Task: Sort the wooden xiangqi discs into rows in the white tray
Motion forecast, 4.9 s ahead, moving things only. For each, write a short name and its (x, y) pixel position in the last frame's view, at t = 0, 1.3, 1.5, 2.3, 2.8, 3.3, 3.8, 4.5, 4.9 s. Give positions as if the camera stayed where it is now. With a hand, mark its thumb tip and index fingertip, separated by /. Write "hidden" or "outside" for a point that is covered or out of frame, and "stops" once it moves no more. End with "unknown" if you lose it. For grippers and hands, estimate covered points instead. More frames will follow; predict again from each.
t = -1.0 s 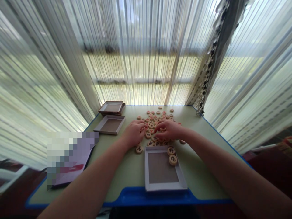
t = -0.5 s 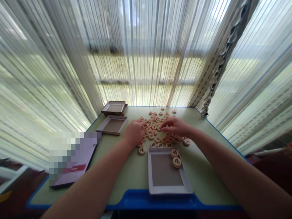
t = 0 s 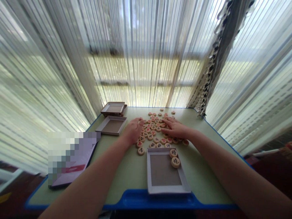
round wooden xiangqi disc with black character: hidden hidden hidden hidden hidden (165, 122) (152, 126) (164, 137) (179, 178)
left hand: (142, 121)/(144, 120) (145, 122)/(144, 123) (144, 124)/(143, 126) (145, 127)/(144, 127) (150, 130)/(148, 131) (148, 130)/(149, 127) (152, 131)/(151, 121) (154, 140)/(158, 126) (165, 162)/(167, 159)
right hand: (162, 129)/(162, 119) (179, 118)/(175, 117) (179, 119)/(175, 117) (180, 127)/(179, 127) (179, 134)/(181, 133) (166, 125)/(164, 123) (155, 127)/(154, 124) (166, 142)/(165, 133) (181, 187)/(179, 177)

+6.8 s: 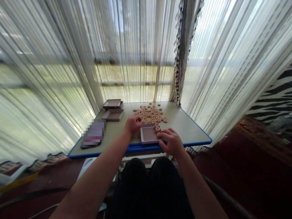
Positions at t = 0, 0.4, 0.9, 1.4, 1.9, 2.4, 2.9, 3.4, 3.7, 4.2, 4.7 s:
left hand: (143, 121)/(141, 123) (143, 121)/(142, 124) (142, 121)/(142, 122) (140, 119)/(139, 120) (138, 112)/(138, 112) (142, 106)/(143, 106) (145, 112)/(147, 112) (143, 113)/(147, 113) (143, 113)/(146, 111) (140, 112)/(144, 110) (134, 111)/(139, 110)
right hand: (160, 141)/(158, 137) (159, 139)/(158, 137) (160, 138)/(158, 135) (160, 138)/(159, 137) (163, 133)/(160, 131) (152, 108)/(150, 108) (150, 112)/(148, 113) (149, 111)/(148, 112) (150, 111)/(149, 111) stops

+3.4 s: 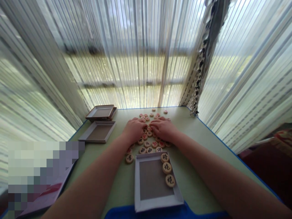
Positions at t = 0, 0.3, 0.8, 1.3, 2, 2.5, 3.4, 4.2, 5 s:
left hand: (143, 129)/(148, 127) (142, 128)/(147, 125) (138, 127)/(144, 124) (129, 126)/(136, 122) (129, 127)/(135, 123) (130, 126)/(137, 122) (141, 129)/(146, 127) (147, 131)/(148, 130) (146, 134)/(147, 133)
right hand: (151, 127)/(149, 127) (153, 126)/(151, 126) (155, 127)/(153, 126) (155, 126)/(153, 124) (156, 125)/(153, 125) (155, 127)/(154, 126) (155, 125)/(154, 122) (162, 134)/(160, 133) (159, 141)/(158, 139)

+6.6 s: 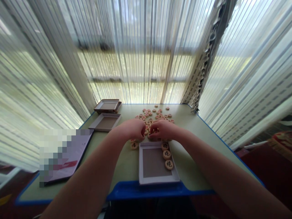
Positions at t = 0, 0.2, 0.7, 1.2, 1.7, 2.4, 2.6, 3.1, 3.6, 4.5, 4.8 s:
left hand: (141, 138)/(142, 137) (137, 131)/(142, 132) (130, 132)/(133, 131) (125, 126)/(128, 125) (135, 136)/(135, 135) (138, 135)/(138, 134) (134, 131)/(137, 130) (126, 135)/(126, 133) (127, 136)/(128, 134) (144, 133)/(144, 133) (144, 130)/(144, 130)
right hand: (151, 137)/(151, 134) (149, 132)/(147, 130) (146, 134)/(144, 131) (144, 138)/(141, 135) (143, 138)/(142, 134) (144, 138)/(143, 134) (146, 135)/(143, 131) (151, 136)/(149, 135) (152, 135)/(154, 133) (154, 131)/(155, 132) (154, 131)/(153, 129)

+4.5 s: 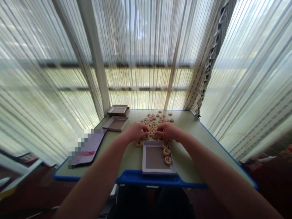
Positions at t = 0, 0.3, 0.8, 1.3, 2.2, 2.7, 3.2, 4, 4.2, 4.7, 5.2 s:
left hand: (148, 133)/(148, 133) (148, 131)/(148, 132) (148, 131)/(151, 131) (135, 130)/(139, 127) (132, 128)/(134, 126) (137, 140)/(133, 141) (139, 138)/(136, 138) (141, 132)/(141, 132) (144, 130)/(147, 130) (148, 131)/(152, 130) (149, 127)/(148, 123)
right hand: (156, 132)/(158, 133) (157, 132)/(156, 131) (161, 129)/(159, 128) (155, 135)/(153, 134) (157, 130)/(155, 130) (158, 129)/(156, 130) (159, 127)/(157, 126) (156, 135)/(157, 133) (155, 135)/(155, 133) (174, 124)/(173, 124) (167, 126)/(166, 125)

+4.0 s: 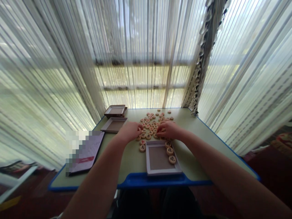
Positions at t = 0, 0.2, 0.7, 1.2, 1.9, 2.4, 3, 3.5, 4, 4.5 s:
left hand: (142, 132)/(142, 131) (145, 130)/(147, 130) (149, 130)/(153, 129) (149, 126)/(148, 122) (149, 126)/(150, 126) (144, 130)/(149, 129) (148, 126)/(146, 127) (147, 128)/(150, 126) (148, 125)/(146, 124) (153, 127)/(153, 125)
right hand: (157, 134)/(157, 132) (156, 134)/(156, 132) (174, 122)/(173, 122) (167, 124)/(166, 123) (154, 126)/(153, 124) (154, 128)/(151, 126) (152, 129)/(152, 128) (155, 126)/(153, 125) (158, 124)/(155, 124) (168, 124)/(166, 125)

